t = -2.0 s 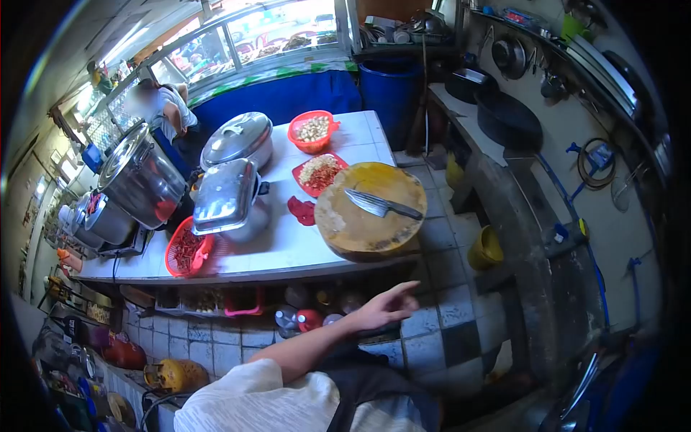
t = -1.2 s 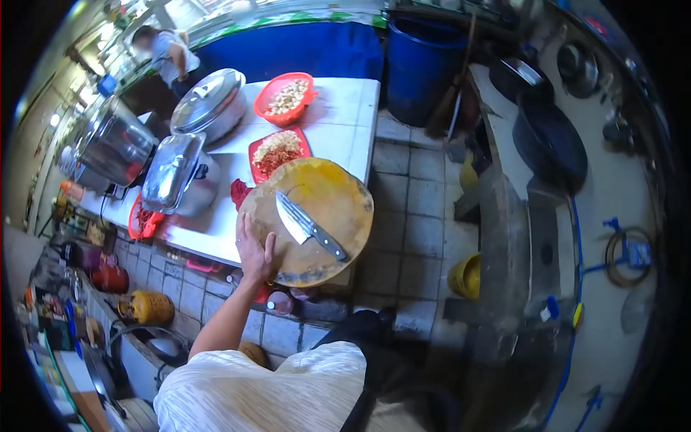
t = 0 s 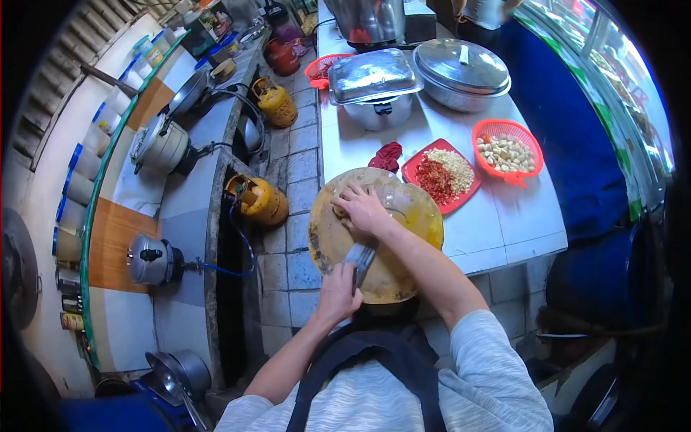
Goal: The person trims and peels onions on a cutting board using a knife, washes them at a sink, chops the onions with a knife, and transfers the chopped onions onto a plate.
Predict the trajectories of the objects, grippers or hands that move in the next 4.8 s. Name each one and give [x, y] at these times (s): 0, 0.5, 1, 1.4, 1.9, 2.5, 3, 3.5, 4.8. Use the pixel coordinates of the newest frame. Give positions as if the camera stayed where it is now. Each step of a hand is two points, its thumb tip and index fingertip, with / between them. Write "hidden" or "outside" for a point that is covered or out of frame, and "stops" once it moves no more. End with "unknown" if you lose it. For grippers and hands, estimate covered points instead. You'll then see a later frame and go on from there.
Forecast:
kitchen knife with dark handle: [357, 265] [345, 275] [331, 217] [384, 263] [396, 251] [406, 236] [393, 260] [397, 273] [414, 254]
small yellow onion: hidden [361, 211] [369, 217] [382, 246] [383, 247] [384, 255] [396, 256] [400, 256] hidden
left hand: [358, 287]/[353, 266] [322, 303]/[318, 288] [299, 248]/[296, 244] [334, 273]/[331, 268] [342, 267]/[339, 263] [364, 252]/[361, 248] [344, 278]/[342, 271] [346, 285]/[345, 279] [356, 272]/[357, 241]
right hand: [342, 214]/[335, 196] [377, 184]/[375, 175] [361, 228]/[367, 214] [375, 249]/[383, 243] [377, 249]/[386, 245] [380, 260]/[389, 250] [388, 260]/[395, 250] [395, 259]/[404, 253] [380, 265]/[385, 246]

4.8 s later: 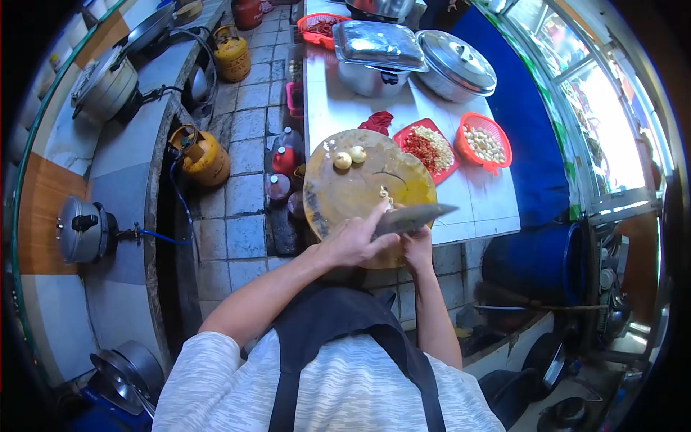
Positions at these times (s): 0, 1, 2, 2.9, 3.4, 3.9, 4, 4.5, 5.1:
kitchen knife with dark handle: [402, 220] [397, 210] [396, 195] [393, 191] [412, 220] [398, 192] [398, 192] [414, 222] [394, 205]
left hand: [392, 233]/[380, 201] [387, 222]/[376, 198] [390, 217]/[389, 212] [384, 214]/[382, 206] [399, 234]/[398, 207] [383, 215]/[388, 219] [384, 216]/[386, 215] [403, 237]/[399, 210] [385, 216]/[382, 198]
right hand: [395, 228]/[399, 209] [397, 227]/[404, 209] [411, 225]/[416, 206] [414, 225]/[411, 209] [411, 226]/[410, 209] [414, 224]/[413, 209] [414, 224]/[415, 209] [411, 228]/[409, 216] [412, 226]/[411, 211]

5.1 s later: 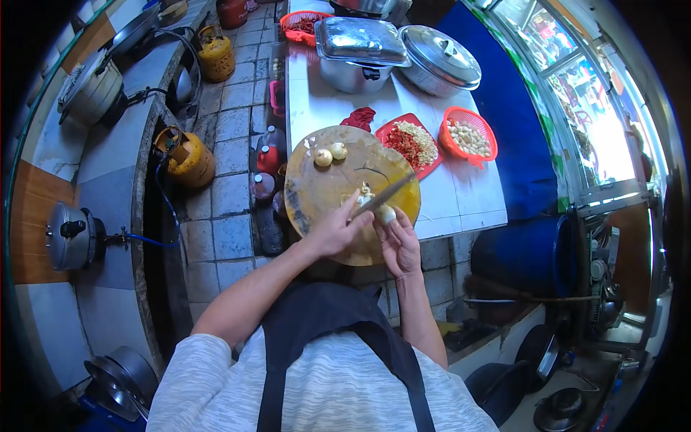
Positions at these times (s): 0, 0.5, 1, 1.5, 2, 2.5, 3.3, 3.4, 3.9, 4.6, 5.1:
kitchen knife with dark handle: [375, 201] [391, 205] [372, 194] [396, 221] [358, 187] [310, 216] [419, 233] [421, 239] [449, 269] [393, 237] [308, 221]
small yellow onion: [385, 215] [389, 215] [390, 216] [390, 208] [391, 200] [400, 180] stops
bunch of onion peels: [361, 197] [361, 197] [361, 197] [361, 197] [361, 197] [366, 182] [507, 254] [515, 269] [492, 320] hidden hidden
left hand: [366, 212]/[363, 194] [378, 224]/[379, 204] [359, 208]/[353, 192] [384, 237]/[380, 205] [347, 195]/[353, 212] [302, 225]/[301, 231] [403, 251]/[403, 245] [408, 256]/[407, 252] [445, 275]/[444, 273] [396, 259]/[393, 261] [306, 246]/[306, 243]
right hand: [394, 222]/[392, 206] [393, 222]/[392, 207] [397, 221]/[394, 203] [391, 225]/[390, 211] [396, 205]/[397, 192] [365, 214]/[374, 197] [443, 220]/[431, 218] [446, 236]/[434, 244] [465, 320]/[465, 317] [447, 248]/[450, 239] [339, 160]/[341, 145]

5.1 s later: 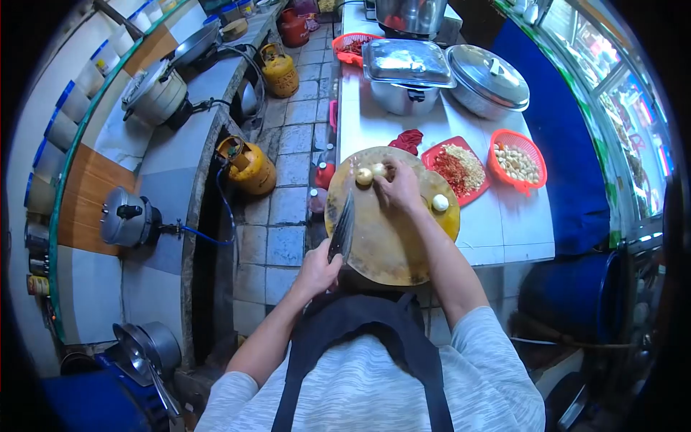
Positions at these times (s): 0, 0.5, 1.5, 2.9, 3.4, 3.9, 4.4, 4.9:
kitchen knife with dark handle: [341, 235] [374, 229] [399, 205] [398, 224] [400, 216] [382, 203] [414, 209] [427, 216]
small yellow onion: [379, 171] [400, 214] [403, 213] [414, 221] [418, 227] [415, 221] [414, 196] hidden
left hand: [336, 259]/[338, 256] [356, 245]/[352, 239] [385, 220]/[381, 217] [381, 242]/[377, 237] [386, 230]/[386, 228] [383, 228]/[375, 208] [405, 225]/[393, 191] [415, 234]/[414, 202]
right hand: [381, 180]/[384, 165] [396, 220]/[401, 209] [402, 218]/[408, 211] [410, 224]/[418, 220] [412, 236]/[421, 219] [411, 224]/[417, 210] [424, 208]/[424, 192] [428, 219]/[426, 204]

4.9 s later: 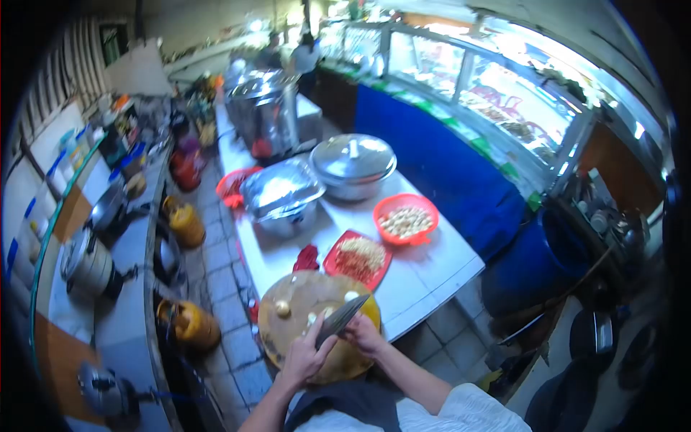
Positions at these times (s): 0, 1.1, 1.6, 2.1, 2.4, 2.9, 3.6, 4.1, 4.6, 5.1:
kitchen knife with dark handle: [336, 322] [328, 312] [338, 319] [329, 309] [317, 310] [289, 320] [293, 330] [315, 335] [314, 333] [289, 325]
small yellow onion: hidden [350, 320] [336, 309] [335, 316] [339, 318] [319, 297] [321, 291] stops
small yellow onion: [282, 309] [282, 309] [282, 309] [282, 309] [282, 309] [282, 309] [286, 326] [302, 328] [305, 332] [323, 322]
left hand: [333, 340]/[322, 316] [318, 322]/[326, 341] [333, 334]/[313, 312] [329, 332]/[317, 316] [308, 326]/[305, 320] [290, 339]/[292, 335] [291, 343]/[267, 327] [314, 349]/[289, 331] [314, 348]/[294, 332] [284, 329]/[301, 343]
right hand: [340, 321]/[334, 311] [354, 318]/[343, 310] [343, 315]/[335, 305] [339, 324]/[331, 309] [344, 326]/[338, 309] [321, 299]/[318, 290] [296, 332]/[281, 320] [306, 331]/[296, 325] [312, 341]/[302, 328] [327, 328]/[319, 309]

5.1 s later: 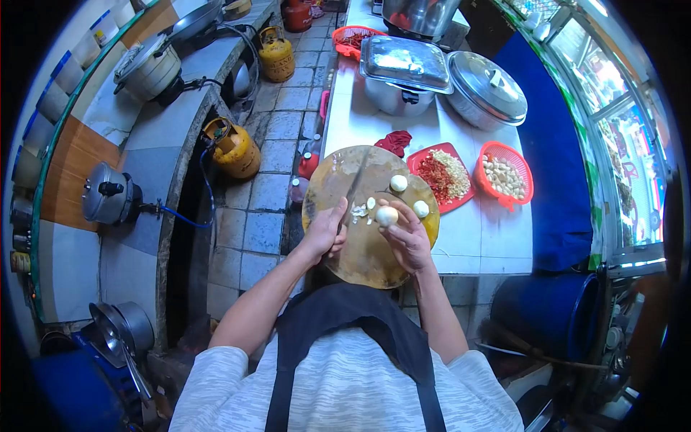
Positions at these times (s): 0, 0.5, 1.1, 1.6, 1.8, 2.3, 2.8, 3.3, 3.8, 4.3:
kitchen knife with dark handle: [350, 198] [388, 227] [392, 227] [369, 208] [366, 199] [382, 196] [388, 208] [404, 219] [379, 196] [412, 219]
small yellow onion: [387, 216] [382, 219] [386, 219] [389, 219] [394, 217] [401, 213] [402, 213] [397, 217] [411, 218] hidden
left hand: [342, 200]/[350, 225] [378, 237]/[368, 210] [381, 245]/[378, 223] [365, 207]/[364, 238] [352, 193]/[353, 235] [368, 210]/[368, 197] [380, 224]/[372, 199] [394, 235]/[393, 210] [369, 202]/[377, 224] [401, 232]/[401, 205]
right hand: [390, 227]/[392, 201] [388, 229]/[387, 208] [388, 233]/[386, 213] [385, 229]/[389, 205] [395, 229]/[397, 203] [403, 224]/[403, 200] [405, 222]/[401, 202] [403, 226]/[400, 206] [414, 226]/[411, 206] [410, 224]/[410, 207]

